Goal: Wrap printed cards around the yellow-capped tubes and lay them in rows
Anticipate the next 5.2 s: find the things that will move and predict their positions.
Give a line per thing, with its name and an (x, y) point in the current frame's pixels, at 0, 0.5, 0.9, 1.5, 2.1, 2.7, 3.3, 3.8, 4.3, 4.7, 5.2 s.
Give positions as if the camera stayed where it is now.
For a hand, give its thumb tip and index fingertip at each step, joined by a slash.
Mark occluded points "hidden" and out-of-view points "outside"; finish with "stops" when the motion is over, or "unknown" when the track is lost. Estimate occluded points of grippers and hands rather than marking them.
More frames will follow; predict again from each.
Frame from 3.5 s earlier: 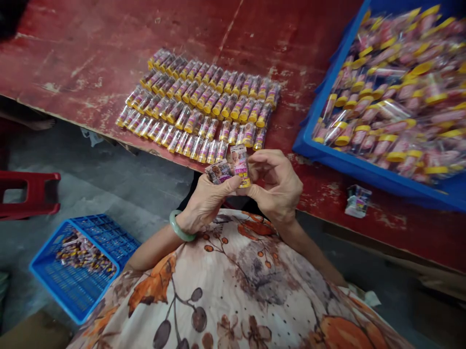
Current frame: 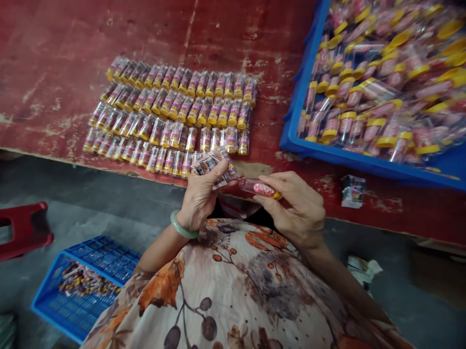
stack of printed cards: (212, 167) (205, 173) (201, 177) (212, 181) (208, 181) (167, 180) (180, 179) (186, 172) (190, 181) (178, 185) (183, 183)
yellow-capped tube: (260, 188) (243, 189) (229, 179) (235, 177) (229, 177) (197, 162) (203, 164) stops
yellow-capped tube: hidden hidden hidden hidden hidden hidden hidden (321, 129) (215, 197) (223, 240) (232, 209)
left hand: (229, 160)/(223, 158) (224, 168)/(220, 166) (222, 174)/(219, 169) (237, 187)/(233, 181) (230, 182)/(228, 179) (170, 164)/(184, 169) (192, 172)/(194, 170) (199, 171)/(202, 170) (206, 179)/(205, 177) (189, 178)/(188, 173) (188, 172)/(187, 172)
right hand: (260, 193)/(257, 180) (237, 197)/(244, 189) (243, 196)/(236, 186) (250, 190)/(243, 194) (242, 195)/(240, 185) (188, 142)/(194, 134) (312, 108)/(308, 107) (268, 141)/(264, 140) (211, 186)/(211, 191) (222, 235)/(218, 231) (230, 215)/(236, 199)

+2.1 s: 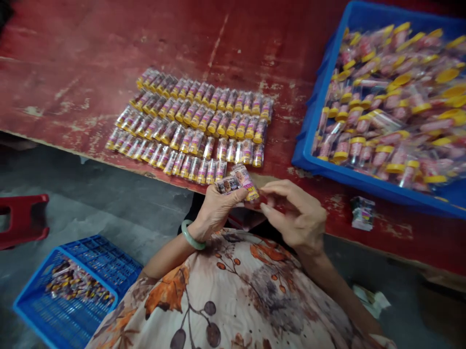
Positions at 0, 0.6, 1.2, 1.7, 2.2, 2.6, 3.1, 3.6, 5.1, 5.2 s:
stack of printed cards: (228, 185) (187, 180) (199, 180) (207, 175) (209, 183) (196, 187) (202, 185) (202, 188) (209, 200) (209, 200)
yellow-capped tube: (246, 183) (214, 167) (219, 170) stops
yellow-capped tube: hidden hidden hidden (340, 147) (231, 201) (237, 245) (253, 214) (238, 202) (229, 197) (229, 197)
left hand: (251, 187)/(247, 186) (193, 165)/(203, 172) (211, 175)/(213, 174) (220, 174)/(221, 174) (226, 183)/(223, 181) (209, 180)/(206, 176) (208, 175)/(206, 175) (211, 178)/(209, 177) (230, 201)/(227, 198) (229, 200)/(227, 198)
right hand: (261, 202)/(260, 191) (210, 147)/(215, 140) (327, 128)/(323, 127) (287, 153)/(282, 152) (228, 190)/(228, 195) (237, 240)/(232, 235) (250, 219)/(257, 204) (234, 213)/(250, 209) (241, 211)/(238, 210) (240, 210)/(238, 210)

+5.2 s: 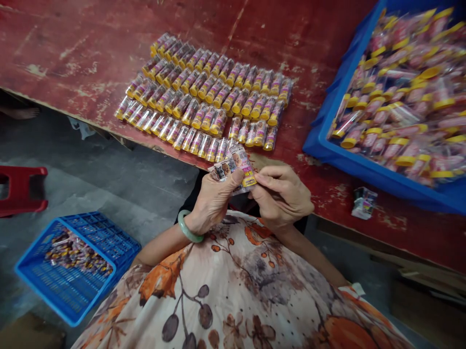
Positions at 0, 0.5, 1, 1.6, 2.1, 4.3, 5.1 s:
stack of printed cards: (224, 170) (225, 170) (226, 170) (225, 169) (228, 170) (257, 162) (263, 162)
yellow-capped tube: (245, 168) (245, 168) (245, 169) (244, 166) (244, 174) hidden (239, 126)
left hand: (247, 169)/(241, 171) (247, 169)/(242, 170) (245, 169)/(243, 169) (245, 165)/(242, 171) (249, 171)/(250, 168) (292, 164)/(269, 146) (281, 166)/(272, 161)
right hand: (254, 182)/(253, 181) (255, 181)/(253, 182) (254, 180)/(252, 181) (252, 181)/(253, 176) (248, 164)/(252, 151) unknown

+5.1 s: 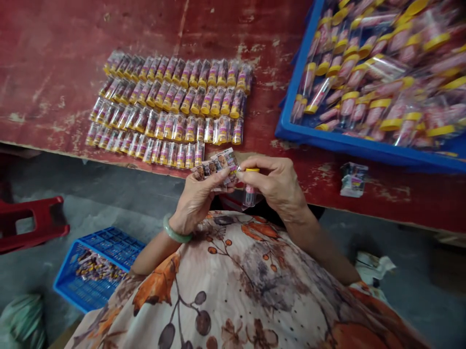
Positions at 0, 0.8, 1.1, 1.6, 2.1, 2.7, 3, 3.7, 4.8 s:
stack of printed cards: (217, 168) (209, 168) (199, 171) (204, 177) (208, 180) (207, 180) (208, 180) (205, 177) (204, 181)
yellow-capped tube: (250, 186) (255, 181) (239, 183) (226, 173) (228, 173) (227, 173) (227, 173) (223, 171) (223, 174)
left hand: (232, 169)/(228, 163) (225, 162)/(221, 160) (220, 168)/(217, 166) (227, 181)/(225, 171) (234, 187)/(231, 174) (232, 187)/(231, 177) (226, 182)/(231, 177) (225, 178)/(230, 177) (222, 181)/(228, 178)
right hand: (237, 173)/(238, 176) (253, 186)/(263, 177) (233, 192)/(248, 184) (240, 191)/(240, 170) (239, 188)/(232, 181) (239, 187)/(232, 182) (239, 189)/(233, 180) (234, 184)/(235, 152) (232, 192)/(222, 174)

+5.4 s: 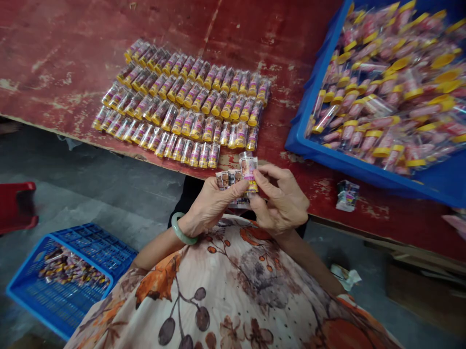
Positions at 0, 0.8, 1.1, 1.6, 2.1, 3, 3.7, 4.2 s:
stack of printed cards: (229, 180) (230, 183) (231, 184) (231, 184) (225, 180) (190, 156) (220, 156) (224, 162)
yellow-capped tube: (250, 175) (252, 180) (254, 181) (253, 182) (245, 183) (209, 130) (222, 130) (222, 130)
left hand: (250, 181)/(252, 181) (253, 186)/(255, 181) (254, 186)/(257, 184) (254, 188)/(256, 192) (251, 190)/(251, 187) (194, 155)/(199, 159) (232, 160)/(224, 154) (240, 161)/(231, 156)
right hand: (254, 193)/(257, 173) (249, 197)/(265, 154) (249, 200)/(265, 159) (250, 202)/(265, 164) (257, 199)/(265, 159) (212, 123)/(219, 116) (300, 115)/(302, 118) unknown

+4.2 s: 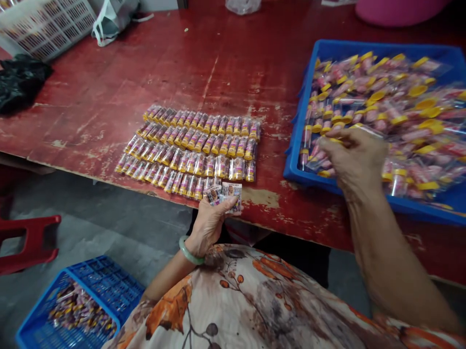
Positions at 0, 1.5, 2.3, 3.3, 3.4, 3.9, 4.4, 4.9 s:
stack of printed cards: (224, 197) (233, 196) (227, 197) (236, 207) (235, 208) (236, 208) (236, 209) (236, 212)
yellow-capped tube: hidden (279, 214) (262, 218) (257, 213) stops
left hand: (238, 197)/(231, 190) (247, 195)/(240, 191) (239, 195)/(235, 193) (255, 218)/(251, 205) (256, 219)/(252, 205) (257, 216)/(253, 206) (259, 220)/(256, 209) (258, 221)/(256, 211)

